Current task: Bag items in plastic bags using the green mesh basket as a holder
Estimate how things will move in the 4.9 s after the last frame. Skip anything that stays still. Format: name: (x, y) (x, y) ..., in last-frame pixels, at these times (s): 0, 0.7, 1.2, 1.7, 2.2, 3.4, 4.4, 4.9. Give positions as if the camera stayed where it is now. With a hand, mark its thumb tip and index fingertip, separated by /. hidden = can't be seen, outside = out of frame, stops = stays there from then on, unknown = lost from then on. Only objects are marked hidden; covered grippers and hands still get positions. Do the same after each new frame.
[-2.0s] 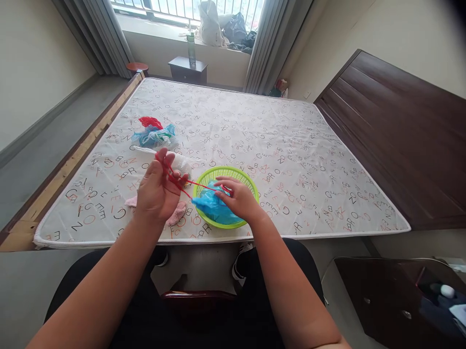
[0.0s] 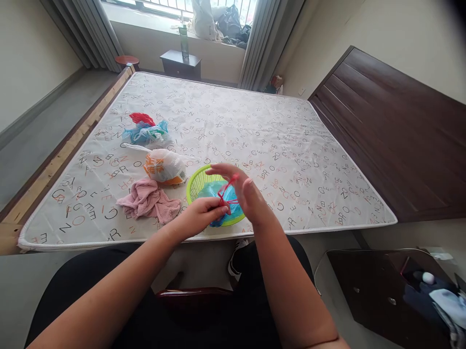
blue plastic bag with red drawstring: (222, 202) (218, 203) (223, 208) (223, 211) (225, 205) (221, 199) (165, 160) (99, 158)
left hand: (230, 208)/(228, 217) (211, 183)/(212, 184) (220, 201)/(221, 204) (216, 200)/(225, 197) (213, 196)/(221, 193) (199, 187)/(195, 176) (90, 139)/(105, 132) (43, 146)/(23, 137)
right hand: (242, 176)/(213, 175) (214, 208)/(218, 211) (222, 181)/(216, 182) (217, 183)/(215, 195) (233, 170)/(230, 179) (248, 168)/(246, 174) (240, 186)/(243, 177) (250, 190)/(245, 176)

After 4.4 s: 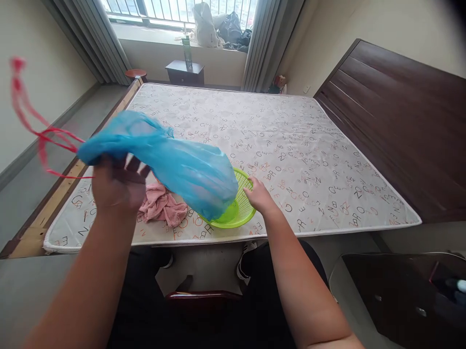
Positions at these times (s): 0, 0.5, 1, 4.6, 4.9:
blue plastic bag with red drawstring: (171, 165) (110, 165) (124, 176) (122, 201) (122, 201)
green mesh basket: (229, 199) (227, 197) (227, 196) (246, 224) (244, 223)
pink cloth: (163, 206) (163, 206) (163, 206) (236, 214) (222, 219)
left hand: (104, 149)/(116, 142) (64, 157)/(48, 150) (109, 163)/(106, 164) (223, 226)/(218, 209) (221, 221)/(225, 208)
right hand: (245, 188)/(248, 178) (255, 191)/(250, 178) (249, 188)/(249, 177) (224, 222)/(221, 208) (220, 204)/(215, 200)

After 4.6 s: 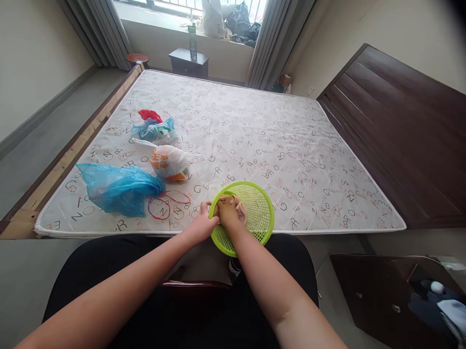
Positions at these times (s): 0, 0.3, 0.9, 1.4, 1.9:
green mesh basket: (242, 218) (239, 217) (243, 207) (226, 195) (227, 211)
pink cloth: (233, 208) (221, 212) (223, 210) (213, 206) (208, 209)
left hand: (219, 219)/(215, 203) (218, 214)/(222, 202) (211, 204)/(205, 195) (205, 193)/(208, 191) (188, 180)/(195, 185)
right hand: (219, 216)/(218, 203) (217, 198)/(213, 194) (221, 201)/(219, 194) (207, 210)/(205, 195) (210, 196)/(209, 194)

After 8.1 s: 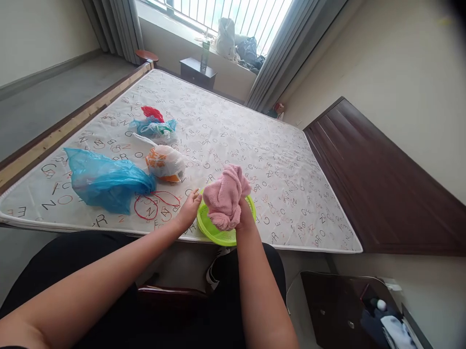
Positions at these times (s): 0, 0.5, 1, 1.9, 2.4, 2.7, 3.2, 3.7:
pink cloth: (226, 197) (208, 186) (185, 181) (175, 212) stops
white plastic bag with orange print: (165, 163) (165, 163) (165, 163) (177, 160) (184, 158) (204, 170) (192, 176) (178, 181)
left hand: (202, 194)/(203, 189) (204, 206)/(192, 180) (187, 186)/(183, 179) unknown
right hand: (230, 187)/(220, 187) (205, 199)/(198, 188) (223, 190)/(219, 188) (218, 195)/(213, 193) (220, 188)/(218, 183) (221, 186)/(225, 174) (209, 186)/(209, 178) (184, 196)/(177, 197)

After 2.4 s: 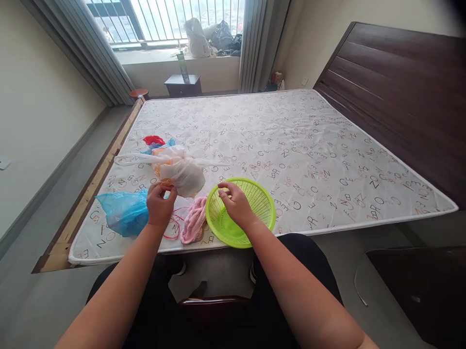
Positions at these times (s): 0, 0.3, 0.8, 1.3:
white plastic bag with orange print: (178, 173) (194, 179) (183, 190) (175, 198)
left hand: (176, 188)/(173, 191) (194, 206)/(193, 208) (173, 214)/(174, 218) (177, 204)/(177, 207)
right hand: (220, 191)/(218, 186) (217, 190)/(221, 175) (208, 192)/(207, 185) (189, 209)/(182, 212)

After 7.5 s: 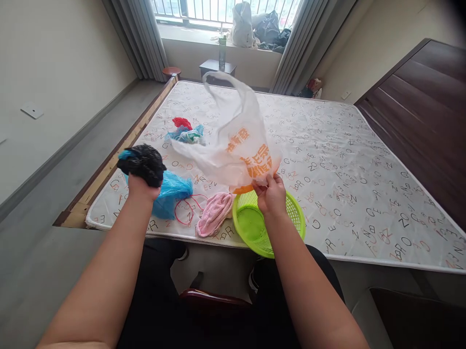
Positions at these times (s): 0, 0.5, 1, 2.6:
blue plastic bag with red drawstring: (167, 192) (167, 192) (167, 192) (144, 159)
white plastic bag with orange print: (237, 143) (206, 183) (209, 202) (208, 202)
black and blue crumpled bundle: (142, 164) (169, 170) (207, 194) (210, 188)
left hand: (137, 159)/(148, 155) (174, 165)/(177, 162) (213, 202)/(214, 198) (144, 161)/(156, 164)
right hand: (267, 172)/(271, 174) (208, 199)/(216, 187) (207, 215)/(213, 204) (201, 210)/(200, 206)

